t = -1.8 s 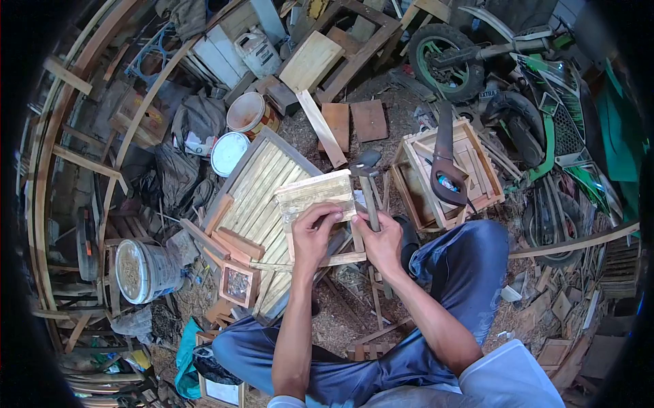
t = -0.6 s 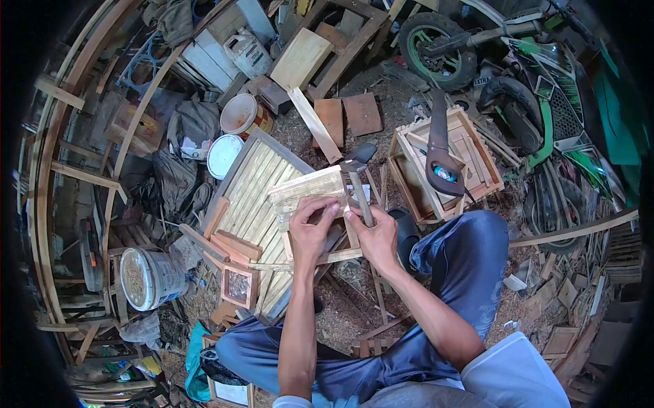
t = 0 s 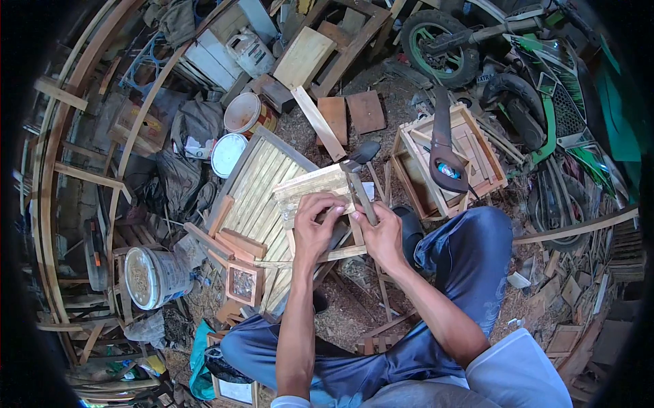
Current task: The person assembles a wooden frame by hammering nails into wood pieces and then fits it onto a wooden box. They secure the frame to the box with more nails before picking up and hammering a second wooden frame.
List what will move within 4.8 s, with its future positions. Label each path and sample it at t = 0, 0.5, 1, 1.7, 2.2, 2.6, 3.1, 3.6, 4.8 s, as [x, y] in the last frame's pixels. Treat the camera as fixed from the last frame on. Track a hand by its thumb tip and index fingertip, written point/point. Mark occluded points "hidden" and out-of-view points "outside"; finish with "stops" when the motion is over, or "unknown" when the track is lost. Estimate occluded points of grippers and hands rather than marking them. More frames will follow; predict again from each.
claw hammer with wooden handle: [365, 202] [366, 201] [367, 201] [375, 228] stops
wooden frame with slatted panel: [320, 213] [321, 212] [320, 214] [315, 220] stops
right hand: [356, 215]/[359, 208] [357, 215]/[359, 207] [356, 214]/[359, 204] [372, 244]/[382, 238] [375, 247]/[387, 243] stops

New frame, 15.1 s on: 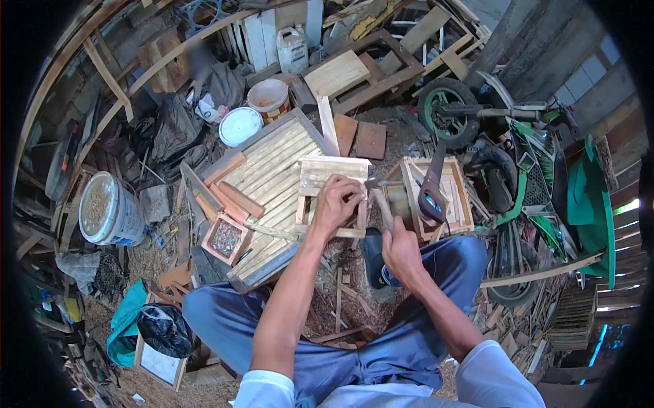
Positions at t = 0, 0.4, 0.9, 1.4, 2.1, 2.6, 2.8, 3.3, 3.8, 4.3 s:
left hand: [362, 197]/[359, 191] [362, 198]/[358, 192] [362, 200]/[360, 194] [363, 196]/[360, 190] [361, 198]/[359, 193] [362, 197]/[360, 191] [362, 199]/[360, 187] [360, 200]/[359, 177] stops
right hand: [386, 231]/[392, 227] [387, 230]/[392, 228] [388, 234]/[393, 231] [387, 231]/[393, 229] [386, 230]/[392, 229] [389, 219]/[393, 221] [382, 211]/[387, 211] [386, 209]/[388, 208] [386, 227]/[394, 229] [387, 227]/[395, 226]

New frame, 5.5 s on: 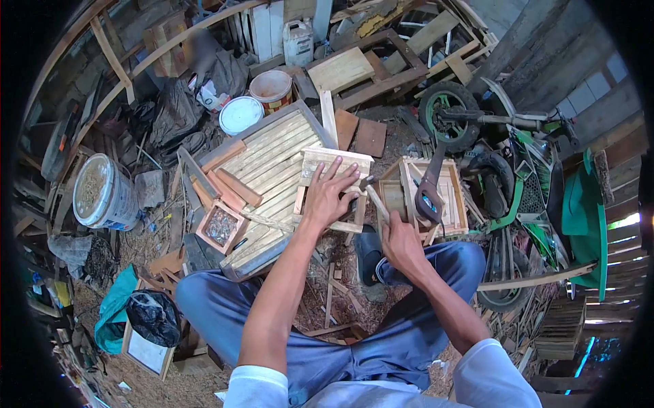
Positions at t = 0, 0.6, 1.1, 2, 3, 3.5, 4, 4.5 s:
claw hammer with wooden handle: [385, 212] [386, 213] [386, 214] [385, 213] [386, 212] [400, 203] [387, 213] [400, 207]

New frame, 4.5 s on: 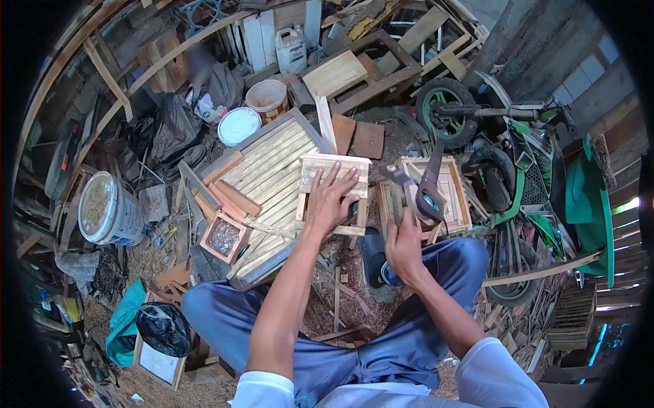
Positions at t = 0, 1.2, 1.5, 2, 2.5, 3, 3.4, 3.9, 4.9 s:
claw hammer with wooden handle: [399, 208] [395, 208] [390, 208] [392, 200] [376, 199] [378, 194] [382, 193] [372, 193] [373, 223]
wooden frame with slatted panel: [333, 194] [334, 193] [335, 194] [336, 194] [331, 193] [334, 194] [328, 190] [326, 206] [338, 186]
left hand: [357, 199]/[358, 178] [357, 198]/[358, 176] [357, 197]/[358, 175] [358, 198]/[358, 177] [323, 192]/[298, 173] [298, 194]/[299, 192] [293, 205]/[273, 181] [292, 207]/[286, 200] [344, 230]/[339, 216]
right hand: [386, 224]/[392, 222] [391, 220]/[398, 216] [391, 224]/[396, 220] [383, 200]/[383, 199] [365, 205]/[367, 196] [370, 204]/[365, 198] [367, 205]/[367, 193] [363, 202]/[365, 189] [355, 210]/[361, 200]

